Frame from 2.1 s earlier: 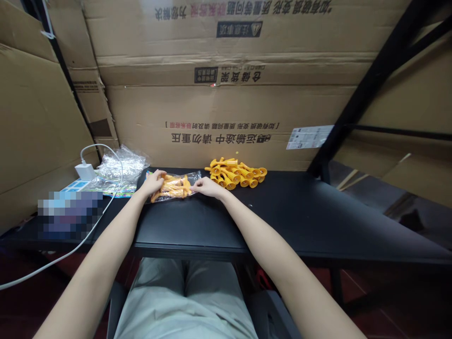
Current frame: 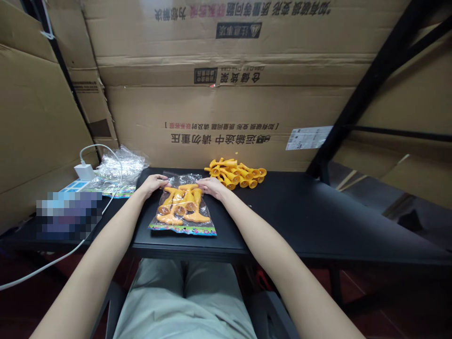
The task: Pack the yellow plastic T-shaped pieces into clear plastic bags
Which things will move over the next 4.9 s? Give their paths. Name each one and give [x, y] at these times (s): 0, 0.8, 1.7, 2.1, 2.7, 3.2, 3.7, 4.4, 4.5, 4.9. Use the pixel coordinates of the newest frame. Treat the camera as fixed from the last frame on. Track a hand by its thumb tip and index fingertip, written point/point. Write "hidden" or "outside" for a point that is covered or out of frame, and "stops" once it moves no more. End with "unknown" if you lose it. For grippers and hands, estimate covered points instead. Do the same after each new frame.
clear bag filled with yellow pieces: [182, 205] [180, 206] [179, 204] [178, 205] [177, 203] [183, 211] [184, 212] [190, 185] [193, 182] [271, 153]
left hand: [170, 182]/[167, 179] [167, 184]/[165, 182] [159, 186]/[163, 188] [159, 186]/[163, 189] [162, 180]/[166, 185] [172, 181]/[177, 184] [174, 182]/[178, 186] [157, 176]/[162, 174] stops
right hand: [197, 183]/[199, 182] [199, 184]/[200, 181] [206, 187]/[202, 189] [204, 186]/[201, 190] [190, 185]/[193, 181] [196, 188]/[196, 190] [200, 174]/[198, 181] [197, 174]/[198, 173] [201, 170]/[203, 168] [282, 159]/[288, 159]

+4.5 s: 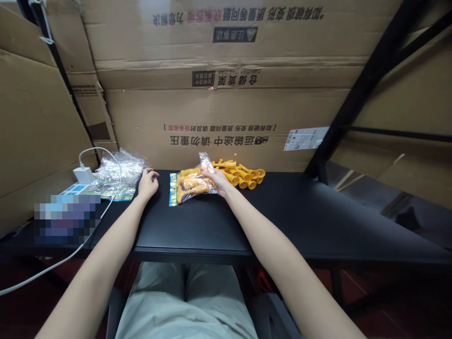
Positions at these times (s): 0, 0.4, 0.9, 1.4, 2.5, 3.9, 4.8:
clear bag filled with yellow pieces: [193, 184] [270, 154] [295, 179] [293, 179] [296, 177] stops
left hand: [155, 178]/[160, 176] [157, 180]/[160, 177] [157, 180]/[161, 178] [157, 180]/[161, 177] [158, 181]/[162, 179] [152, 184]/[145, 180] [152, 184]/[145, 182]
right hand: [201, 172]/[202, 170] [280, 160]/[286, 160] [285, 178]/[316, 182] [278, 179]/[294, 180] [282, 180]/[300, 179] [242, 171]/[238, 160] [208, 183]/[207, 182]

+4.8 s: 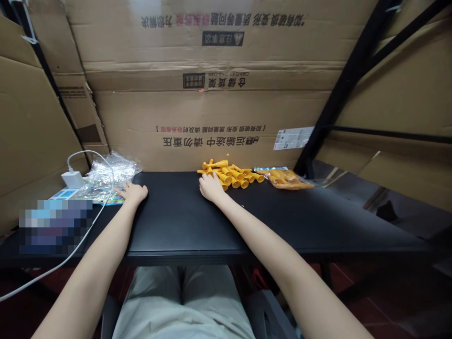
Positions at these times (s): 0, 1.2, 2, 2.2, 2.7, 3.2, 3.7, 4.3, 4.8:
clear bag with colorful header: [112, 191] [167, 182] [163, 180] [160, 181] [162, 182] [171, 185] [176, 186] [181, 186] [182, 187]
yellow plastic T-shaped piece: hidden [201, 177] [194, 174] [189, 184] [181, 189] [178, 190] [179, 190] [172, 191] [175, 189]
left hand: [145, 187]/[138, 185] [159, 192]/[172, 187] [150, 190]/[159, 190] [149, 189]/[153, 190] [148, 188]/[152, 188] [153, 187]/[158, 183] [146, 189]/[150, 185] [152, 189]/[158, 184] [150, 188]/[155, 184]
right hand: [201, 184]/[200, 183] [206, 183]/[206, 178] [202, 178]/[201, 172] [198, 185]/[196, 179] [191, 192]/[187, 186] [186, 193]/[185, 188] [187, 197]/[187, 190] [181, 198]/[181, 192] [181, 194]/[182, 191]

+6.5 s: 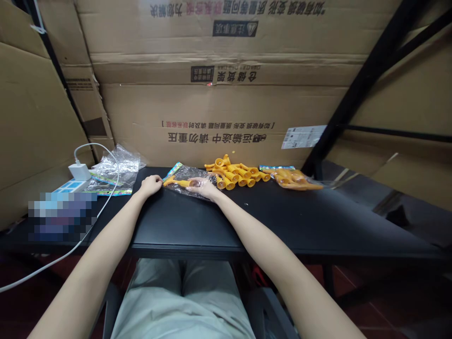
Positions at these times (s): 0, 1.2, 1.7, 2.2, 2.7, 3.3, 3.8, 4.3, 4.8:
clear bag with colorful header: [188, 182] [182, 181] [176, 177] [170, 177] [172, 179] [183, 186] [186, 186] [184, 184] [178, 182]
yellow plastic T-shaped piece: [179, 183] [171, 183] [165, 183] [160, 183] [161, 184] [173, 191] [175, 191] [175, 189] [167, 187]
yellow plastic T-shaped piece: hidden hidden [213, 173] [201, 167] [192, 179] [184, 180] [183, 178] [183, 176] [172, 174]
left hand: [159, 182]/[163, 183] [155, 182]/[162, 181] [154, 176]/[153, 172] [151, 179]/[154, 176] [151, 181]/[156, 175] [165, 183]/[171, 178] [167, 183]/[176, 178] [169, 181]/[172, 177] [159, 180]/[162, 176]
right hand: [186, 189]/[186, 182] [202, 175]/[199, 176] [216, 177]/[218, 176] [209, 167]/[210, 164] [199, 180]/[199, 176] [189, 185]/[192, 180] [189, 186]/[193, 178] [194, 184]/[192, 181] [218, 180]/[218, 177]

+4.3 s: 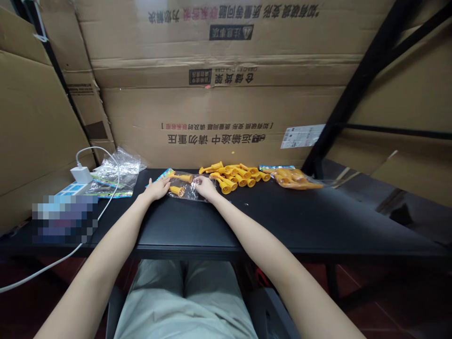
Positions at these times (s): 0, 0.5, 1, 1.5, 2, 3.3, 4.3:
yellow plastic T-shaped piece: [176, 190] [167, 189] [167, 189] [167, 189] [167, 191] [170, 196] [169, 195]
yellow plastic T-shaped piece: [183, 177] [172, 175] [170, 175] [169, 176] [171, 177] [177, 185] [172, 185]
yellow plastic T-shaped piece: hidden [215, 176] [207, 186] [209, 175] [198, 182] [191, 184] [188, 185]
left hand: [169, 183]/[173, 179] [159, 182]/[163, 177] [158, 182]/[161, 178] [158, 182]/[160, 181] [158, 182]/[160, 182] [173, 184]/[176, 183] [166, 181]/[166, 178]
right hand: [195, 185]/[192, 182] [218, 181]/[218, 178] [210, 182]/[204, 183] [210, 180]/[207, 178] [203, 185]/[202, 183] [198, 186]/[198, 187] [196, 185]/[201, 186]

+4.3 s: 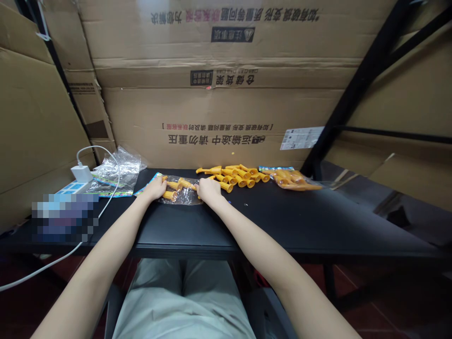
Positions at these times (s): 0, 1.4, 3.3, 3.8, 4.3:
yellow plastic T-shaped piece: [172, 185] [163, 177] [168, 177] [170, 177] [172, 177]
yellow plastic T-shaped piece: [188, 185] [170, 182] [173, 183] [174, 183] [175, 186]
yellow plastic T-shaped piece: hidden [210, 180] [194, 185] [193, 188] [190, 188]
left hand: [166, 180]/[166, 178] [161, 178]/[162, 178] [161, 174]/[165, 177] [160, 171]/[167, 175] [160, 169]/[167, 173]
right hand: [196, 185]/[200, 186] [209, 184]/[211, 182] [194, 188]/[195, 187] [191, 190]/[191, 187] [186, 191]/[188, 191]

